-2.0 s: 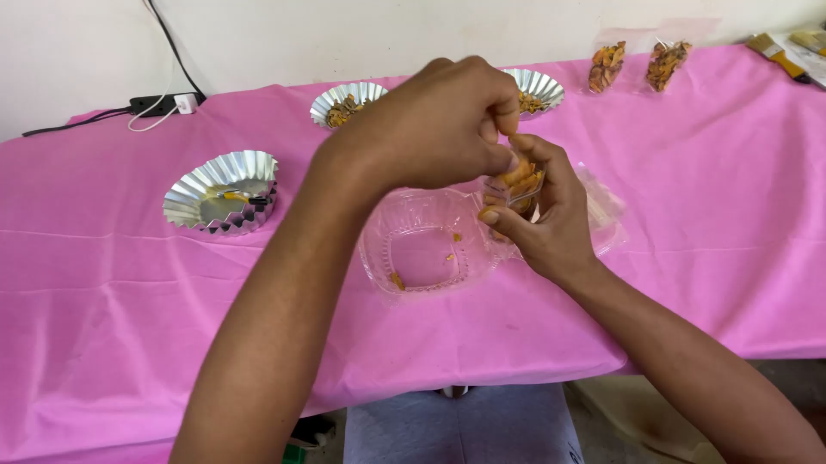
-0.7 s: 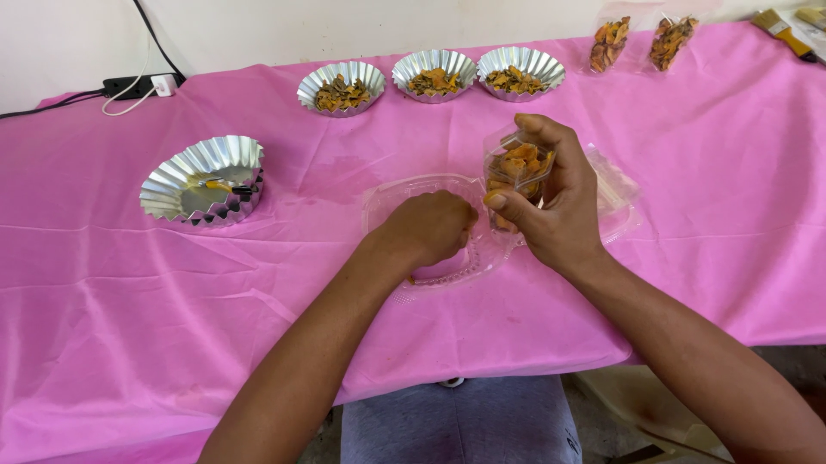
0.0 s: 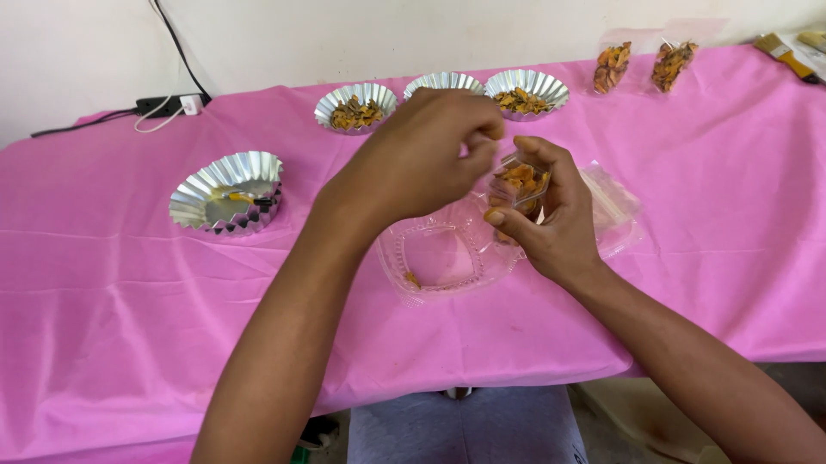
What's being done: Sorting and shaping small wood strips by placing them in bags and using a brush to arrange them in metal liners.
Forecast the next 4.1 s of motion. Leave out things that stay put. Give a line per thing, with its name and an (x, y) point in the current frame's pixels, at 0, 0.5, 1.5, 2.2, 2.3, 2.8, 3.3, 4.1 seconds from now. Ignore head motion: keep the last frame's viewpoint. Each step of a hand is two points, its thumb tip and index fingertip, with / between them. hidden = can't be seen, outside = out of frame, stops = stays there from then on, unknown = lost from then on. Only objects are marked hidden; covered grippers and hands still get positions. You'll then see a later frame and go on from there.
clear zip bag of wood strips: (519, 191) (512, 194) (512, 198) (627, 297) (599, 288) (518, 270) (501, 292) (501, 308)
clear plastic clamshell container: (490, 245) (490, 245) (490, 245) (490, 189) (480, 173) (467, 173) stops
left hand: (484, 144)/(474, 165) (411, 294)/(418, 256) (483, 150)/(467, 143) (392, 225)/(393, 237) (381, 209)/(384, 218) (493, 336)/(479, 312) (462, 309)/(470, 300) (449, 321)/(454, 327)
right hand: (488, 212)/(522, 142) (484, 212)/(519, 143) (481, 224)/(513, 147) (623, 309)/(662, 236) (588, 298)/(628, 233) (475, 280)/(534, 239) (527, 312)/(520, 299) (528, 322)/(518, 314)

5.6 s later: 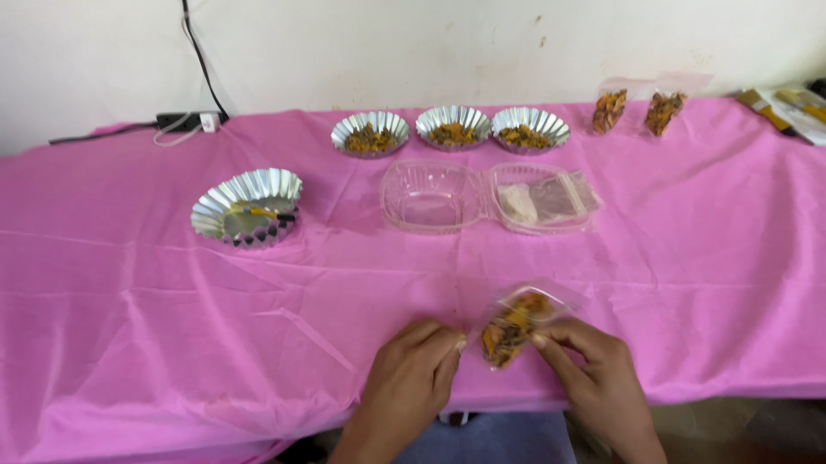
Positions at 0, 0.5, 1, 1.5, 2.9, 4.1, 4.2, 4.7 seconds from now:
clear zip bag of wood strips: (516, 325) (510, 329) (494, 348) (500, 362) (505, 328) (510, 368) (509, 371) (469, 337)
left hand: (459, 345)/(461, 354) (508, 303)/(501, 284) (545, 323)/(507, 302) (540, 331)/(506, 320) (478, 314)/(455, 331) (512, 323)/(458, 337) (505, 325)/(491, 329) (430, 289)/(388, 334)
right hand: (539, 342)/(528, 340) (524, 338)/(511, 336) (521, 338)/(524, 357) (526, 344)/(521, 356) (593, 322)/(569, 335) (504, 407)/(501, 367) (514, 416)/(492, 359) (584, 355)/(530, 338)

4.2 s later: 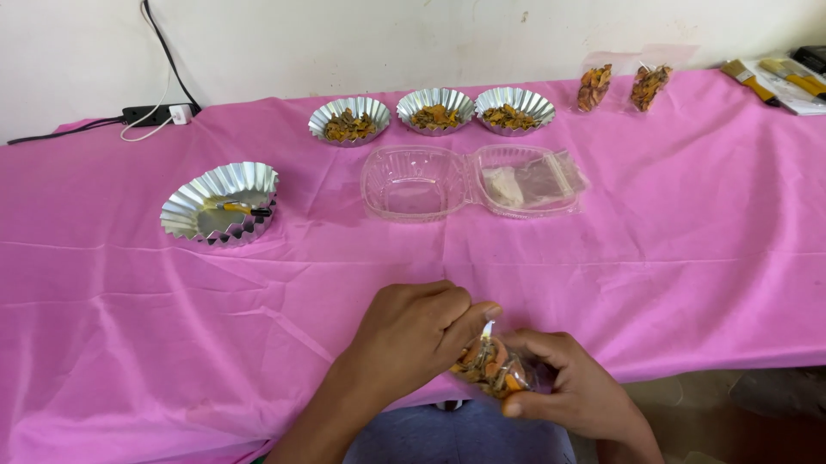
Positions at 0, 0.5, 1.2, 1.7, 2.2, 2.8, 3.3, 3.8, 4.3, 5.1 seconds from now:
clear zip bag of wood strips: (493, 363) (449, 333) (426, 279) (447, 355) (447, 384) (491, 373) (498, 349) (557, 300) (562, 305) (563, 326)
left hand: (487, 317)/(474, 322) (406, 286)/(364, 335) (420, 273)/(383, 318) (396, 307)/(343, 344) (379, 316)/(337, 335) (510, 354)/(468, 373) (486, 288)/(498, 296) (403, 298)/(395, 315) (410, 311)/(403, 311) (394, 329)/(398, 339)
right hand: (500, 409)/(477, 351) (568, 343)/(515, 328) (568, 329)/(518, 327) (570, 334)/(521, 330) (572, 330)/(528, 328) (579, 376)/(495, 316) (504, 392)/(481, 352) (531, 333)/(539, 296) (536, 335)/(541, 286) (662, 334)/(551, 276)

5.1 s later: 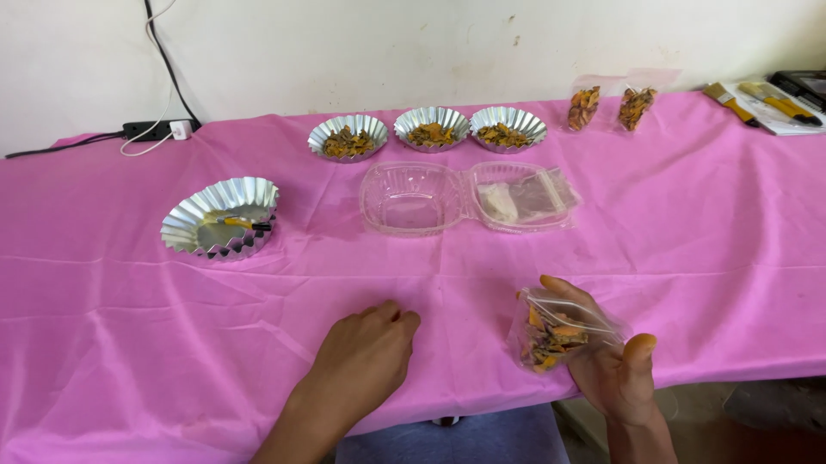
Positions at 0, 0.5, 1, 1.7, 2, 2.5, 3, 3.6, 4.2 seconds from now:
clear zip bag of wood strips: (558, 331) (553, 335) (562, 367) (525, 339) (516, 345) (514, 349) stops
left hand: (393, 336)/(397, 346) (395, 345)/(385, 359) (491, 365)/(492, 353) (509, 322)/(513, 283) (501, 307)/(498, 312) (493, 319)/(491, 320) (491, 327)/(495, 324) (493, 332)/(495, 332) (498, 332)/(497, 336)
right hand: (652, 338)/(546, 283) (631, 357)/(543, 271) (596, 440)/(526, 328) (537, 322)/(528, 299) (524, 321)/(514, 307) (521, 323)/(513, 311) (518, 329)/(510, 318) (515, 335)/(508, 325) (539, 330)/(525, 322)

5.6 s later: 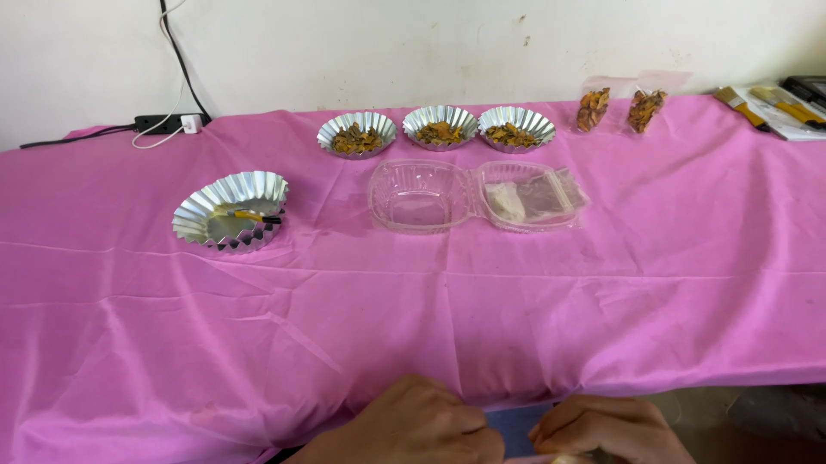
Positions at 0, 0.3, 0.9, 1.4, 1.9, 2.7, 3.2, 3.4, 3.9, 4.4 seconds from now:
clear zip bag of wood strips: (529, 459) (519, 446) (502, 426) (374, 401) (505, 398) (700, 222) (703, 119) (680, 119) stops
left hand: (482, 462)/(459, 457) outside (483, 393)/(457, 393) (378, 330)/(362, 347) (518, 349)/(470, 362) (494, 276)/(467, 294) (360, 296)/(348, 310) (360, 308)/(353, 317) (372, 302)/(365, 316) (370, 233)/(353, 204)
right hand: (550, 458)/(543, 456) outside outside/(486, 391) (584, 385)/(524, 338) (504, 442)/(491, 382) (665, 237)/(691, 221) (683, 133)/(717, 125) (665, 131)/(695, 127) (674, 134)/(719, 127) (592, 171)/(594, 189)

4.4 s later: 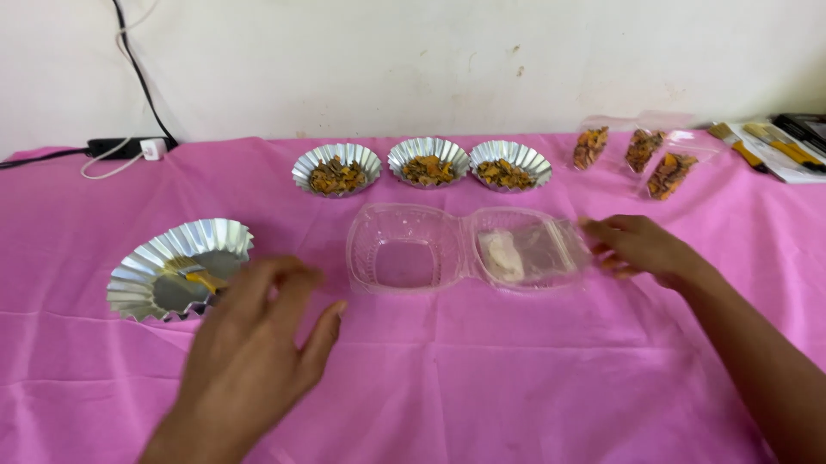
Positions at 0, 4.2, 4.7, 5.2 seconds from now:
clear plastic clamshell container: (466, 249) hidden hidden (521, 235)
small yellow-handled brush: (197, 276) (453, 213) (553, 225) hidden
left hand: (337, 312)/(318, 276) (450, 259)/(476, 233) (551, 262)/(568, 238) outside

